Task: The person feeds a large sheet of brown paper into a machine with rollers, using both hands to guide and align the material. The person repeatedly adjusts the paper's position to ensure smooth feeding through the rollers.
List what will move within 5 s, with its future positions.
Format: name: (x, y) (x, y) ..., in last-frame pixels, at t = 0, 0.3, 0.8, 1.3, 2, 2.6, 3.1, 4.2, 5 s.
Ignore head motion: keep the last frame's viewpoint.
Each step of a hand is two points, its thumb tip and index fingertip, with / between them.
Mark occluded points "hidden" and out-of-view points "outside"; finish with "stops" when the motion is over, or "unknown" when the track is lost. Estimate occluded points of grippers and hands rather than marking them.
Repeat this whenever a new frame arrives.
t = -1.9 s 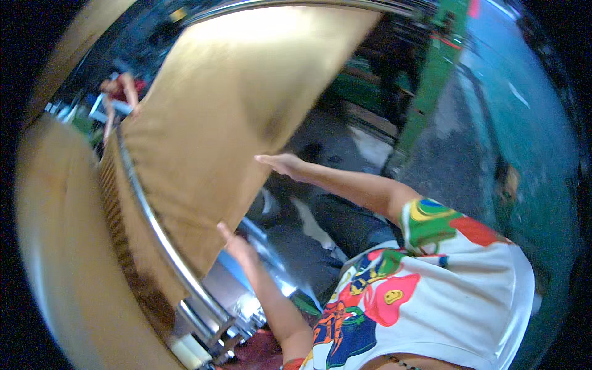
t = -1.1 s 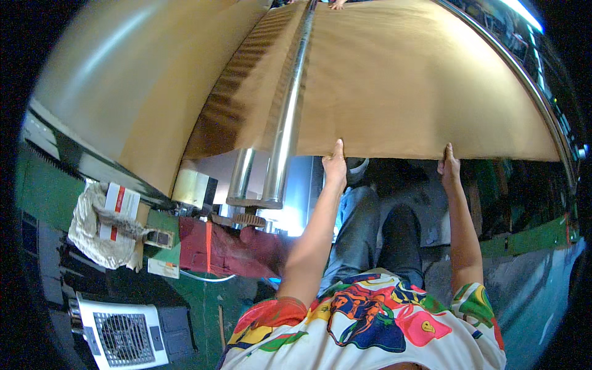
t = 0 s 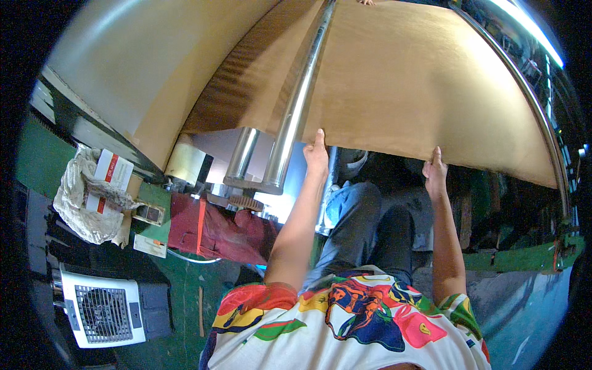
large brown paper sheet: (379, 81) (373, 80) (374, 77) (392, 79) (447, 96) (430, 89) (382, 74) (390, 77) (402, 89)
left hand: (320, 131)/(318, 139) (312, 130)/(321, 134) (367, 130)/(365, 129) (348, 130)/(341, 127) (326, 125)/(325, 132) (315, 123)/(317, 126) (306, 125)/(312, 126) (356, 127)/(360, 134) (332, 124)/(339, 135)
right hand: (438, 147)/(432, 159) (431, 144)/(424, 155) (426, 142)/(420, 154) (400, 139)/(393, 141) (459, 144)/(452, 156) (450, 145)/(443, 151) (453, 148)/(446, 163) (426, 145)/(418, 160) (440, 161)/(445, 150)

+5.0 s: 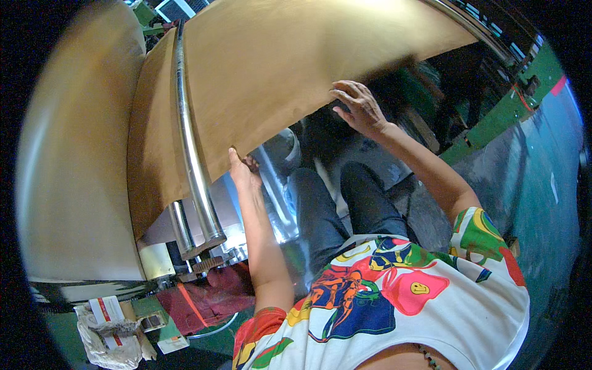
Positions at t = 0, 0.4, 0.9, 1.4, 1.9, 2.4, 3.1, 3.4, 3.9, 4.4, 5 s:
large brown paper sheet: (259, 74) (259, 61) (248, 57) (239, 64) (239, 70) (240, 70) (230, 78) (230, 78) (223, 85) (222, 80) (239, 72)
left hand: (229, 148)/(241, 153) (222, 155)/(233, 160) (217, 161)/(228, 162) (239, 145)/(246, 144) (231, 153)/(239, 152) (224, 163)/(235, 161) (256, 136)/(263, 137) (259, 141)/(274, 145) (247, 146)/(264, 151) (234, 151)/(249, 157) (225, 160)/(236, 167)
right hand: (339, 106)/(336, 94) (358, 82)/(357, 77) (340, 81)/(344, 82) (327, 81)/(338, 86) (316, 92)/(326, 97) (306, 102)/(317, 107) (290, 109)/(304, 114) (283, 116)/(295, 118) (271, 124)/(282, 124) (267, 143)/(271, 129) (356, 84)/(355, 81)

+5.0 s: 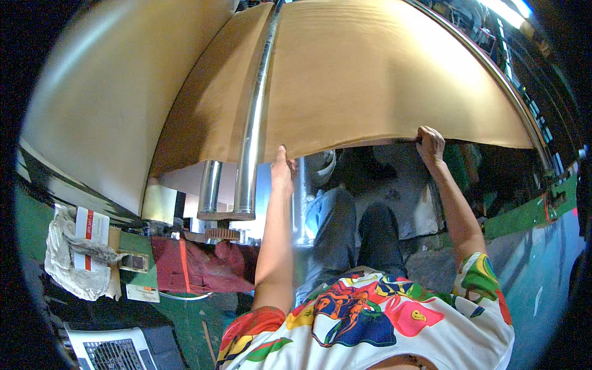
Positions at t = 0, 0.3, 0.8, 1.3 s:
left hand: (281, 147)/(288, 157) (270, 148)/(277, 155) (298, 144)/(301, 148) (303, 151)/(309, 164)
right hand: (422, 137)/(422, 135) (416, 139)/(417, 136) (406, 141)/(405, 138) (394, 144)/(391, 139)

